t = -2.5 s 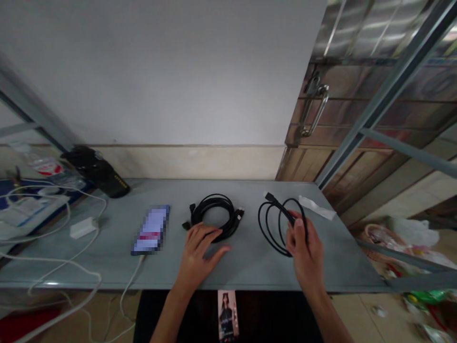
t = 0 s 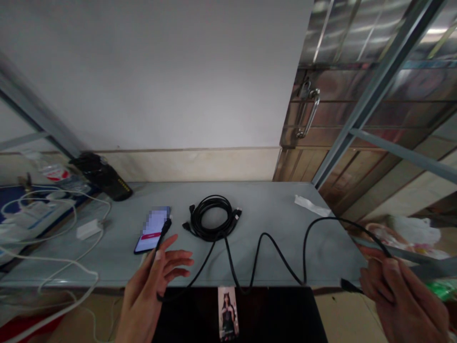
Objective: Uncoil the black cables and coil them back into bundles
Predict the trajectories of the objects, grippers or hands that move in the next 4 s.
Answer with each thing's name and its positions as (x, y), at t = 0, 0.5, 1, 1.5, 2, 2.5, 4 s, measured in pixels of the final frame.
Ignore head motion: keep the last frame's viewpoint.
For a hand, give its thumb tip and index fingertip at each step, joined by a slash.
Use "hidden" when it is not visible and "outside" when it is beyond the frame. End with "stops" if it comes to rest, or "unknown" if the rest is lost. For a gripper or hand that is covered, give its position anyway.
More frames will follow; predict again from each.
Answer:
single black cable: (263, 235) (250, 260) (233, 243) (208, 203) (210, 213) (212, 211) (252, 201)
coiled bundle of black cables: (213, 218) (213, 218) (213, 218) (213, 218) (211, 219) (212, 218) (252, 209)
left hand: (166, 252)/(174, 239) (220, 255)/(220, 239) (224, 242)/(230, 234) (192, 199)/(200, 199) (198, 209)/(196, 204) (195, 206)/(193, 202) (193, 206)/(194, 204)

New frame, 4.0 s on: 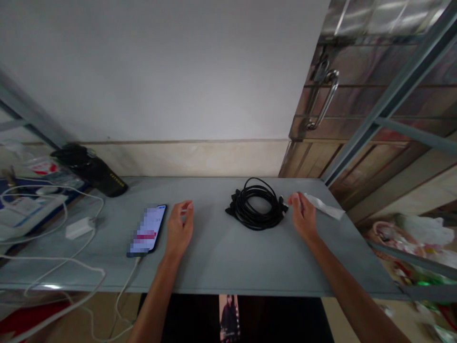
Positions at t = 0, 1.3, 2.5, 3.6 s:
right hand: (295, 195)/(289, 204) (296, 194)/(292, 207) (295, 194)/(291, 207) (254, 232)/(257, 218)

